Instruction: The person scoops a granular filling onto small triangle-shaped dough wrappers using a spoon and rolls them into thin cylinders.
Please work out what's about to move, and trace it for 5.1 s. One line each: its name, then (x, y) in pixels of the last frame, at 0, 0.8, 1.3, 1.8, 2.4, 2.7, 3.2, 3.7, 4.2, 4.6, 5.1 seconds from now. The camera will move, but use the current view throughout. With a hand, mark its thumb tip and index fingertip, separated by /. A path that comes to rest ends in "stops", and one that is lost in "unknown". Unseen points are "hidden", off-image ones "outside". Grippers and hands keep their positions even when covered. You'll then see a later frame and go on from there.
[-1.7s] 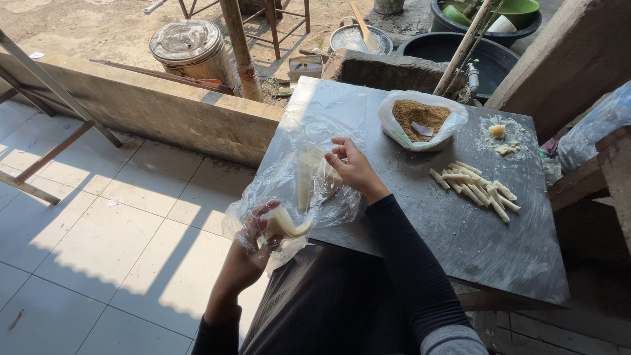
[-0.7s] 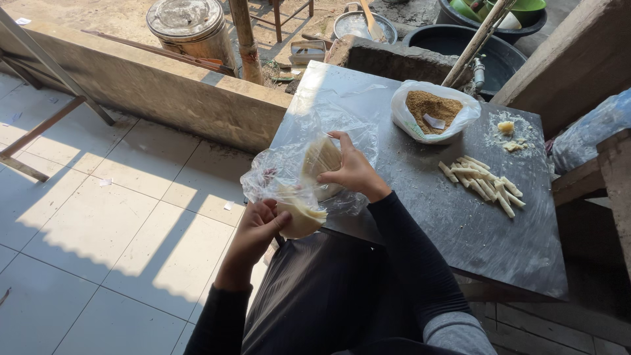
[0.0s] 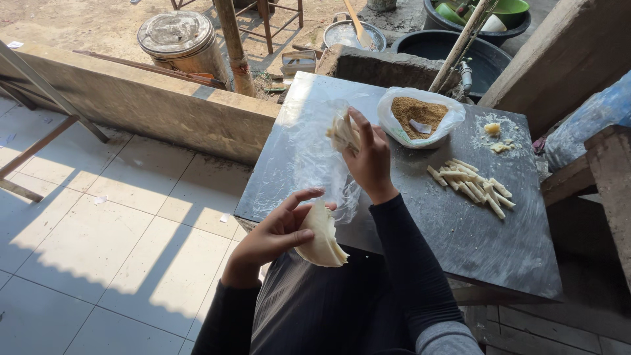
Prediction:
clear plastic bag of dough wrappers: (337, 143) (320, 170) stops
stack of triangular dough wrappers: (320, 240) (250, 231) (283, 229) (323, 213) (332, 197) (334, 207) (331, 224) (346, 250) (380, 178) (336, 211) (439, 235)
left hand: (310, 234)/(319, 190) (243, 234)/(228, 201) (276, 231)/(261, 196) (318, 216)/(299, 181) (330, 202)/(305, 163) (315, 188)/(315, 174) (316, 230)/(305, 187) (334, 241)/(298, 204) (311, 214)/(309, 197) (329, 217)/(317, 195) (435, 229)/(438, 195)
right hand: (343, 143)/(352, 111) (327, 182)/(319, 140) (322, 167)/(331, 142) (351, 187)/(340, 157) (344, 198)/(352, 168) (342, 203)/(344, 174) (340, 222)/(336, 204) (362, 259)/(376, 280) (385, 182)/(397, 167) (331, 235)/(338, 212) (457, 231)/(472, 206)

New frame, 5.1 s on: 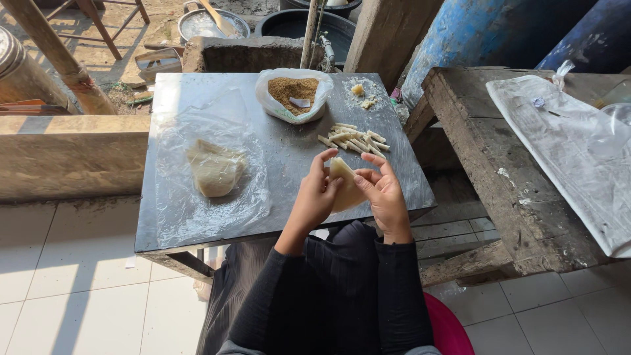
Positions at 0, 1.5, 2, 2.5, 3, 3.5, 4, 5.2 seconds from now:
stack of triangular dough wrappers: (344, 185) (249, 202) (254, 192) (254, 196) (251, 194) (252, 194) (253, 194) (245, 200)
single dough wrapper: hidden (260, 178) (314, 158) (306, 172) (307, 168) (307, 167) (310, 170) (312, 176)
left hand: (339, 181)/(333, 152) (238, 215)/(220, 189) (241, 210)/(219, 187) (241, 215)/(218, 190) (240, 210)/(218, 185) (241, 211)/(220, 185) (244, 207)/(221, 181) (308, 189)/(297, 167)
right hand: (356, 177)/(363, 153) (268, 174)/(271, 155) (319, 161)/(316, 146) (311, 178)/(313, 164) (315, 174)/(316, 162) (312, 175)/(314, 166) (308, 184)/(310, 167) (379, 112)/(367, 97)

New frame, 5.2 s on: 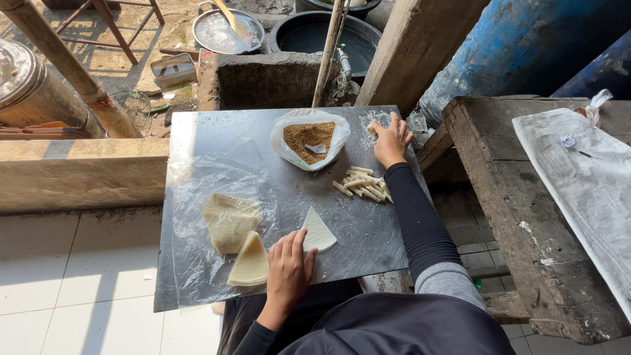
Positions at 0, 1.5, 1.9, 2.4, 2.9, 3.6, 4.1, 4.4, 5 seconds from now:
small plastic spoon: (315, 149) (315, 149) (315, 149) (315, 149) (312, 147) (321, 141) (322, 144) (323, 141) (316, 230)
left hand: (314, 250)/(302, 228) (309, 251)/(304, 232) (309, 251)/(304, 233) (309, 251)/(303, 233) (307, 249)/(296, 231) (305, 247)/(301, 227) stops
right hand: (385, 139)/(372, 122) (327, 215)/(314, 207) (323, 223)/(313, 209) (342, 160)/(332, 144) (323, 141)/(311, 131) (328, 134)/(317, 125) (332, 135)/(328, 118) (334, 137)/(333, 116) (330, 223)/(323, 205)

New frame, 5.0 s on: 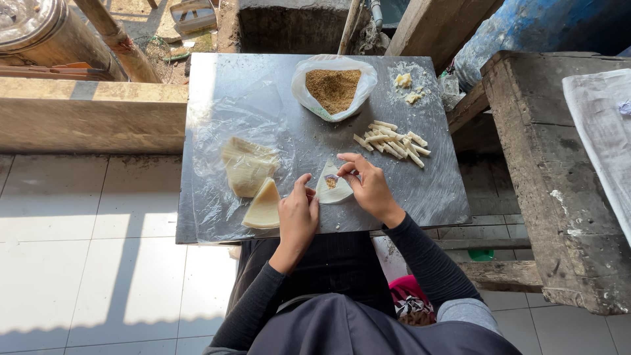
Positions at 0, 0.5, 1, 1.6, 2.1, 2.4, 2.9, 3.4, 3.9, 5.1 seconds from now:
single dough wrapper: (332, 184) (332, 184) (332, 184) (332, 182) (333, 179) (332, 176) (330, 174) (329, 168) (332, 174) (330, 167)
small plastic spoon: (332, 179) (328, 188) (353, 105) (333, 98) stops
left hand: (316, 198)/(309, 176) (315, 194)/(307, 173) (321, 193)/(314, 172) (325, 190)/(318, 168) (326, 191)/(324, 169) (325, 193)/(324, 170) (328, 192)/(328, 175) (325, 180)/(324, 157) (329, 189)/(330, 165) (326, 174)/(315, 153)
right hand: (347, 175)/(341, 156) (341, 196)/(331, 181) (368, 110)/(372, 89) (352, 152)/(359, 132) (339, 193)/(348, 174) (335, 195)/(334, 177) (337, 203)/(341, 166) (331, 181)/(330, 148) (335, 184)/(339, 150) (332, 175)/(334, 155)

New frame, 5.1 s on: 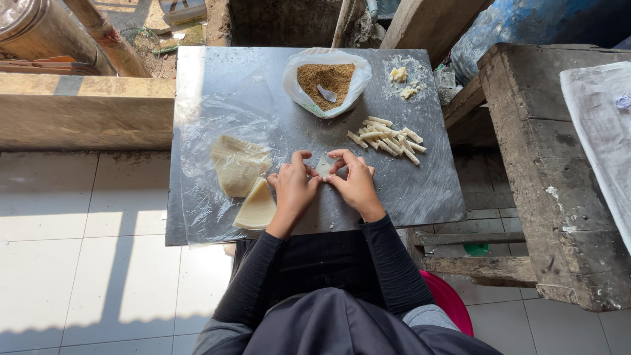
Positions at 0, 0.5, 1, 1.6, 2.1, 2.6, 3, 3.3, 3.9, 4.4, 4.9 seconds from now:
single dough wrapper: (323, 170) (329, 175) (320, 171) (323, 168) (322, 183) (319, 174) (322, 171) (326, 163) (332, 165) (400, 148) (413, 156)
left hand: (321, 176)/(308, 155) (320, 178)/(315, 157) (314, 175)/(314, 161) (314, 176)/(316, 165) (319, 188)/(309, 168) (316, 162)/(298, 138) (315, 171)/(312, 150) (318, 167)/(301, 148) (325, 171)/(304, 149) (281, 198)/(266, 176) (281, 226)/(274, 203)
right hand: (327, 178)/(328, 156) (332, 181)/(335, 164) (324, 177)/(322, 160) (324, 177)/(325, 160) (328, 181)/(333, 163) (315, 158)/(332, 137) (343, 163)/(347, 142) (343, 180)/(334, 164) (349, 176)/(341, 159) (405, 149)/(411, 137) (408, 158)/(418, 143)

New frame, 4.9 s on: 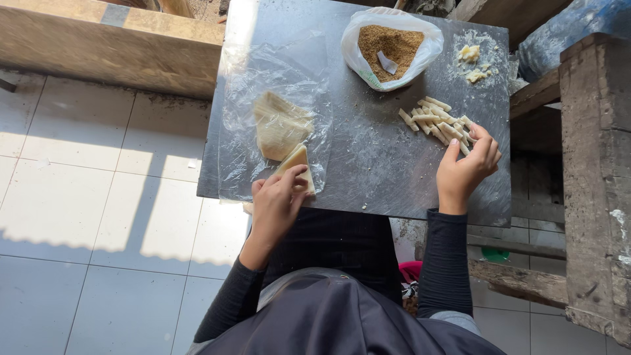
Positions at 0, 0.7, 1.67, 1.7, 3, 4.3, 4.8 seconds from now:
stack of triangular dough wrappers: (299, 170) (283, 173) stops
single dough wrapper: hidden (320, 154) (357, 166) stops
small plastic spoon: (386, 63) (386, 63) (386, 63) (386, 63) (386, 63) (385, 48) (372, 56)
left hand: (308, 191)/(305, 166) (332, 155)/(325, 132) (347, 173)/(347, 156) stops
right hand: (454, 142)/(471, 126) (450, 167)/(470, 152) (367, 154)/(355, 137) (366, 152)/(357, 136) (390, 122)/(379, 107) (400, 37)/(386, 22) (383, 49)/(376, 28)

